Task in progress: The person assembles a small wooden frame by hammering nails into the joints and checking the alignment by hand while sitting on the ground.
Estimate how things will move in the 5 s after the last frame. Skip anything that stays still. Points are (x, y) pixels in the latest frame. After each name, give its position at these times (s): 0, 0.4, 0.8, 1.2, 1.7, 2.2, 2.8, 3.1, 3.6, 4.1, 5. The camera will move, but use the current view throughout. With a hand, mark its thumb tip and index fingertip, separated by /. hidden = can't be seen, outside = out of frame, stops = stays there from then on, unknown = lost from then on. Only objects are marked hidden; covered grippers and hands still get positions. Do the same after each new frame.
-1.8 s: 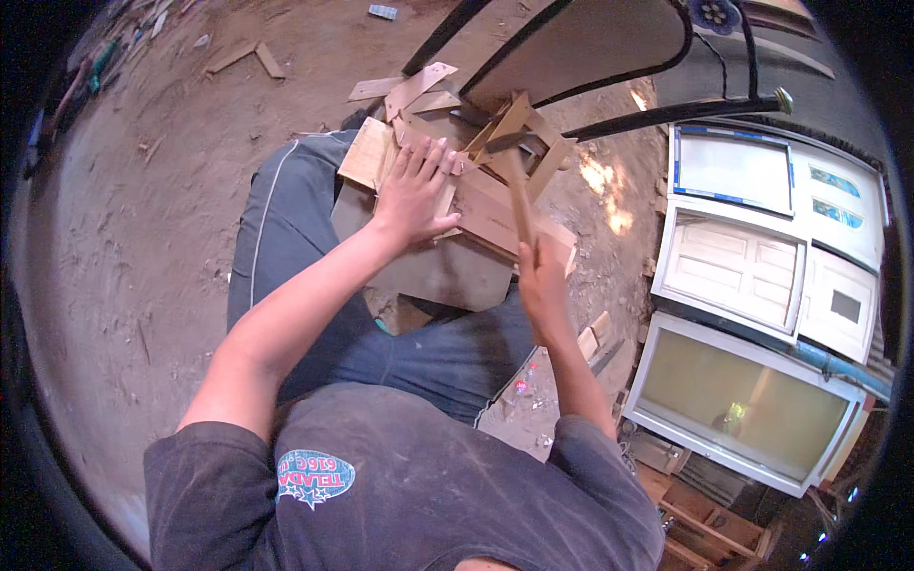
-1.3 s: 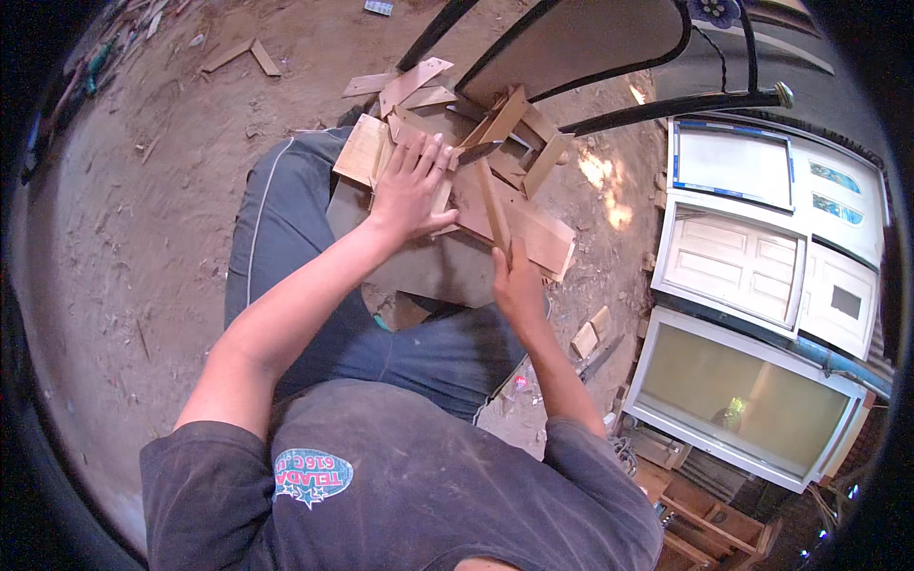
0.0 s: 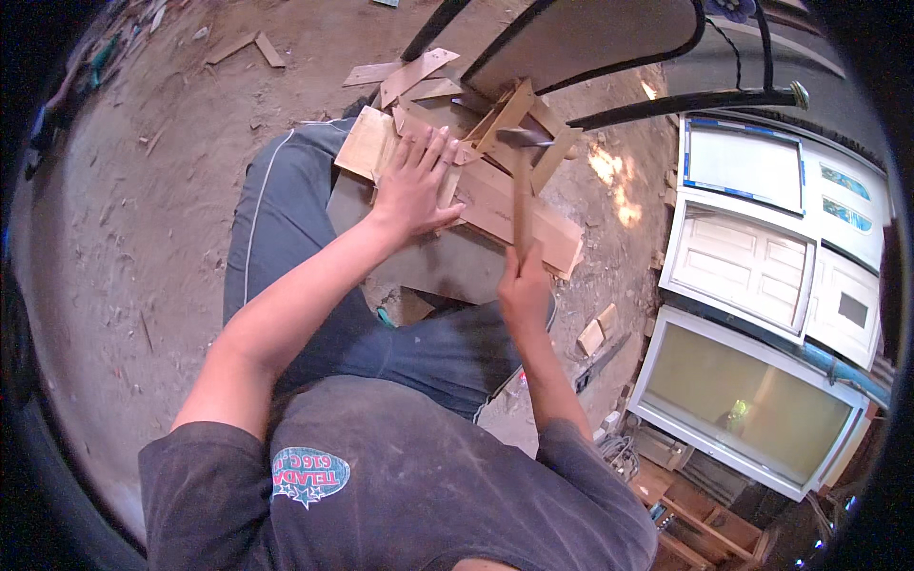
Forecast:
wooden-handled hammer: (523, 194) (484, 204) (539, 228) (512, 240) (518, 247) (512, 218) (531, 223) (543, 249) stops
small wooden frame with overlapping slats: (426, 157) (422, 155) (428, 167) (413, 158) (414, 95) (359, 201) (391, 275) (413, 314) (432, 355) (431, 388) (435, 374)
left hand: (459, 206)/(452, 141) (460, 204)/(453, 141) (455, 211)/(450, 143) (406, 215)/(417, 187) (398, 88)/(397, 73) (263, 142)/(293, 147) (325, 215)/(352, 216) (355, 245)/(379, 246) (395, 298)/(411, 294) (380, 290)/(435, 334) (387, 288)/(432, 328)
right hand: (506, 250)/(517, 246) (497, 256)/(509, 252) (538, 276)/(550, 269) (518, 272)/(533, 273) (521, 272)/(533, 273) (515, 246)/(534, 247) (533, 234)/(544, 224) (473, 316)/(458, 297) (513, 351)/(508, 320) (472, 383)/(514, 354) (473, 369)/(520, 334)

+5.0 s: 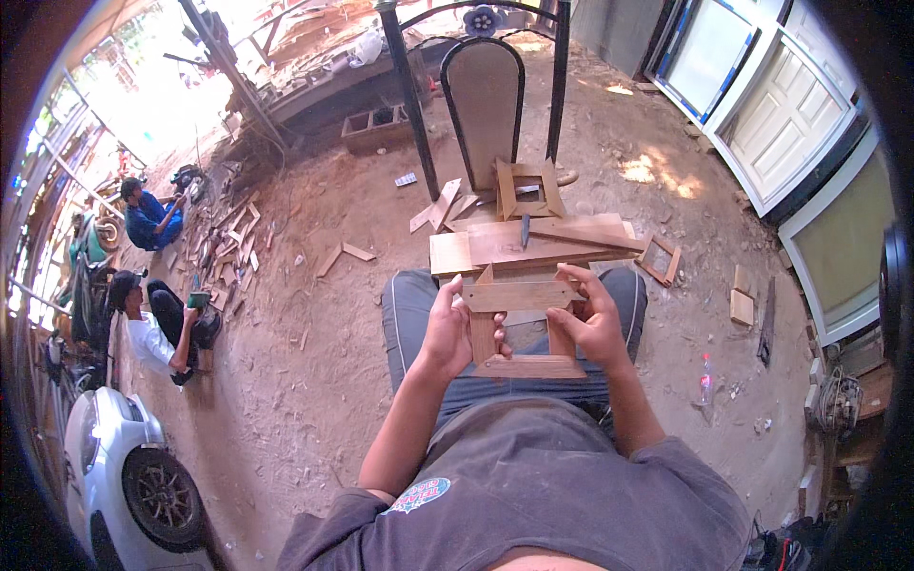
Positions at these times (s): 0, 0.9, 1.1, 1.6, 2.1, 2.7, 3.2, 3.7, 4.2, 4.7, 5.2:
small wooden frame with overlapping slats: (524, 325) (527, 319) (527, 318) (530, 315) (529, 314) (531, 307) (533, 310) (530, 312) stops
left hand: (458, 277)/(502, 295) (454, 276)/(501, 279) (461, 280)/(498, 277) (457, 278)/(489, 273) (461, 278)/(482, 269) (458, 279)/(481, 271) (467, 280)/(484, 273) (468, 279)/(486, 277) stops
right hand: (551, 313)/(559, 269) (556, 301)/(572, 259) (558, 300)/(574, 258) (562, 298)/(577, 258) (563, 296)/(580, 256) (570, 294)/(594, 253) (569, 294)/(590, 253) (563, 295)/(582, 255) stops

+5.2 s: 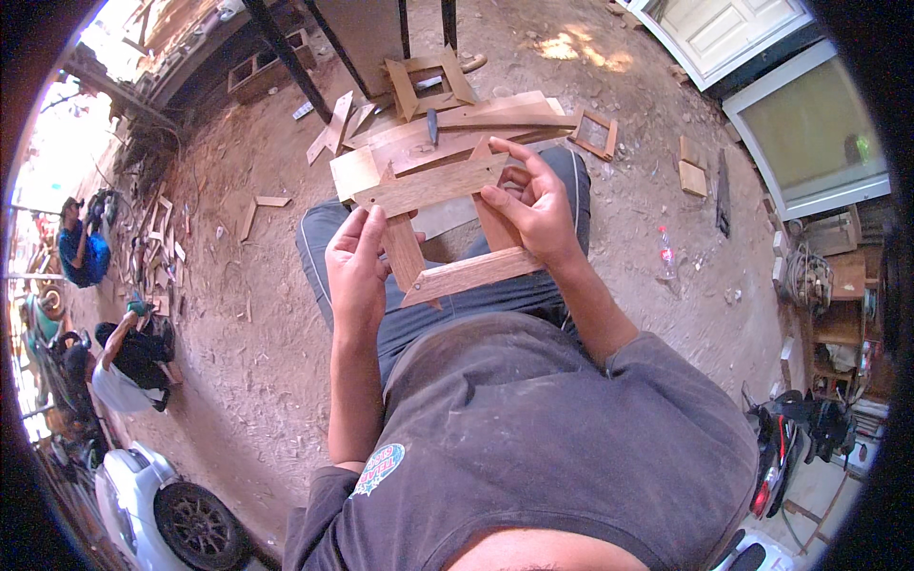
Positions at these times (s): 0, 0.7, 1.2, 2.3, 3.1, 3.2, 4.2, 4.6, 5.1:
small wooden frame with overlapping slats: (446, 226) (447, 226) (444, 227) (442, 229) (442, 230) (442, 230) (443, 230) (434, 222) (397, 180)
left hand: (372, 207)/(393, 199) (384, 213)/(392, 197) (381, 213)/(390, 196) (345, 210)/(383, 192) (342, 212)/(379, 191) (342, 211)/(379, 190) (342, 209)/(380, 197) (369, 207)/(384, 198) (349, 187)/(356, 187)
right hand: (482, 192)/(492, 141) (485, 194)/(494, 141) (482, 195)/(492, 140) (481, 196)/(489, 143) (481, 198)/(488, 143) (482, 199)/(488, 144) (482, 197)/(488, 145) (462, 187)/(464, 145) (455, 182)/(458, 170)

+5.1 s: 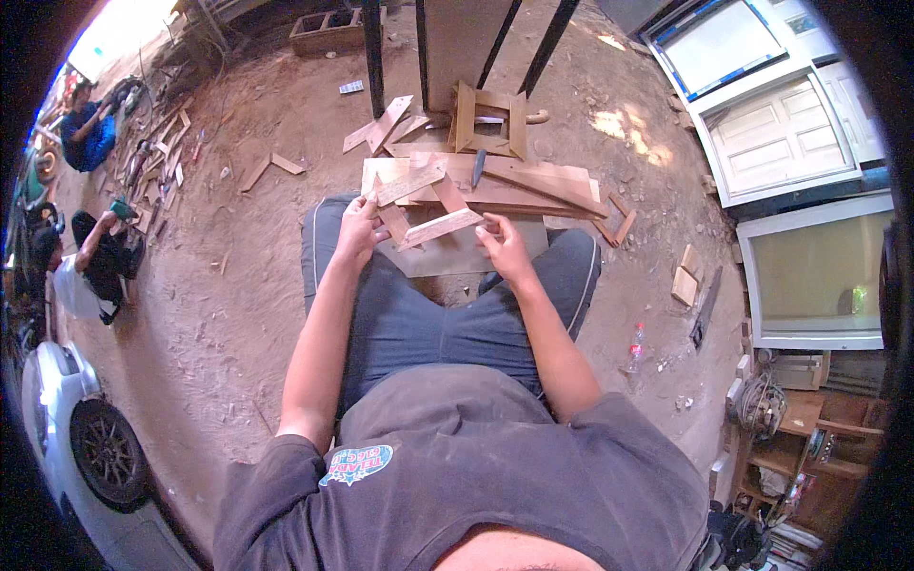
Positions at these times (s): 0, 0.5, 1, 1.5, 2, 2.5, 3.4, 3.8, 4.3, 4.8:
small wooden frame with overlapping slats: (423, 204) (428, 188) (437, 175) (444, 168) (467, 169) (470, 163) (469, 160) (472, 157) (463, 155) (455, 153)
left hand: (375, 193)/(381, 193) (383, 208)/(384, 204) (397, 210)/(388, 195) (402, 204)/(397, 190) (411, 198)/(409, 185) (418, 191)/(417, 184) (415, 188)/(420, 174) (410, 188)/(416, 175) (410, 183)/(418, 171) (411, 175)/(415, 165)
right hand: (477, 228)/(483, 215) (455, 206)/(457, 197) (461, 193)/(466, 182) (476, 173)/(490, 162) (422, 183)/(448, 175) (431, 181)/(452, 171) (439, 184)/(460, 171) (435, 186)/(458, 175) (430, 186)/(452, 171) (425, 186)/(450, 161)

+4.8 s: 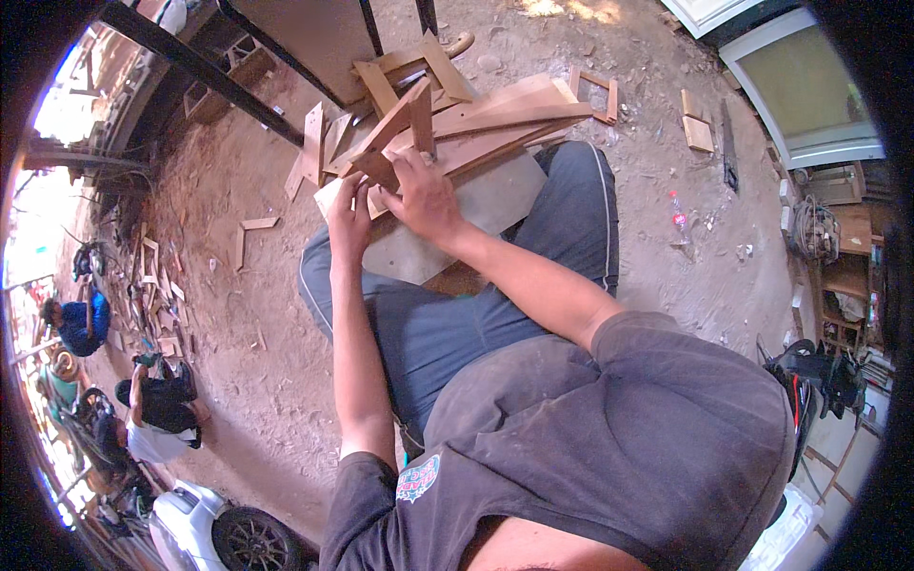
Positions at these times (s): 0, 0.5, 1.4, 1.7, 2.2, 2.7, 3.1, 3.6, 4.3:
small wooden frame with overlapping slats: (393, 138) (409, 134) (413, 136) (412, 136) (409, 133) (376, 182) (379, 178) (387, 179) (348, 168)
left hand: (364, 185)/(362, 173) (375, 184)/(376, 170) (382, 194)/(385, 177) (386, 198)/(386, 178) (392, 195)/(386, 178) (381, 228)/(385, 229) (383, 222)/(373, 210) (389, 222)/(378, 213) (389, 203)/(366, 190)
right hand: (383, 191)/(391, 152) (387, 186)/(402, 156) (390, 184)/(403, 156) (389, 185)/(402, 154) (391, 179)/(401, 151) (454, 186)/(457, 177) (439, 203)/(439, 190) (437, 199)/(436, 165) (423, 207)/(420, 198)

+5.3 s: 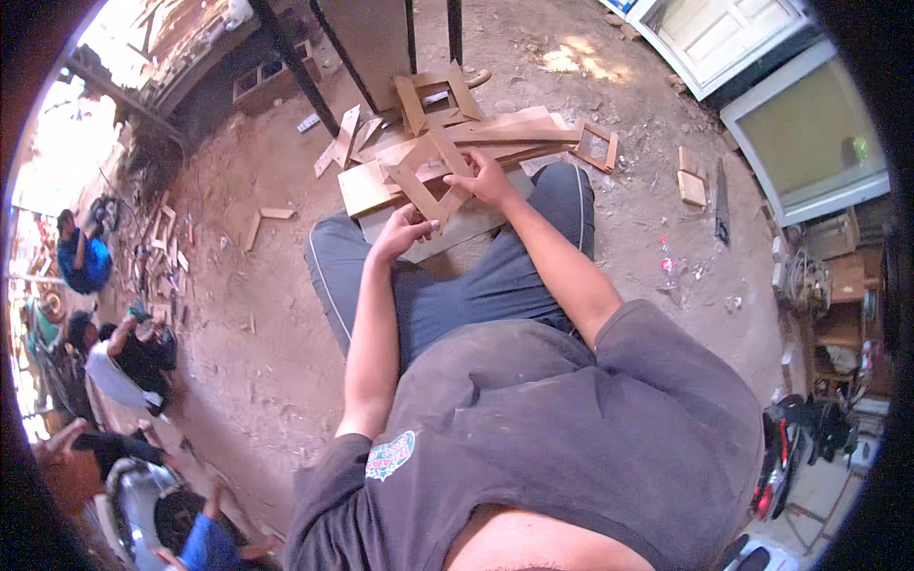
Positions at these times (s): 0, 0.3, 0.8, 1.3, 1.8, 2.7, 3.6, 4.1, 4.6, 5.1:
small wooden frame with overlapping slats: (430, 176) (433, 183) (426, 182) (384, 162) (388, 174) (390, 179) (307, 203) (315, 197) (320, 194) (323, 190)
left hand: (438, 224)/(437, 217) (433, 230)/(432, 220) (429, 232)/(429, 215) (409, 196)/(409, 196) (418, 198)/(417, 199) (415, 196)/(418, 203) (336, 203)/(343, 205) (346, 197)/(352, 200) (351, 194)/(358, 196) (352, 190)/(359, 195)
right hand: (445, 179)/(453, 154) (450, 184)/(459, 162) (443, 189)/(449, 164) (435, 194)/(440, 197) (424, 199)/(429, 207) (428, 195)/(428, 201) (382, 142)/(376, 141) (386, 141)/(383, 141) (389, 146)/(391, 140) (398, 141)/(395, 137)

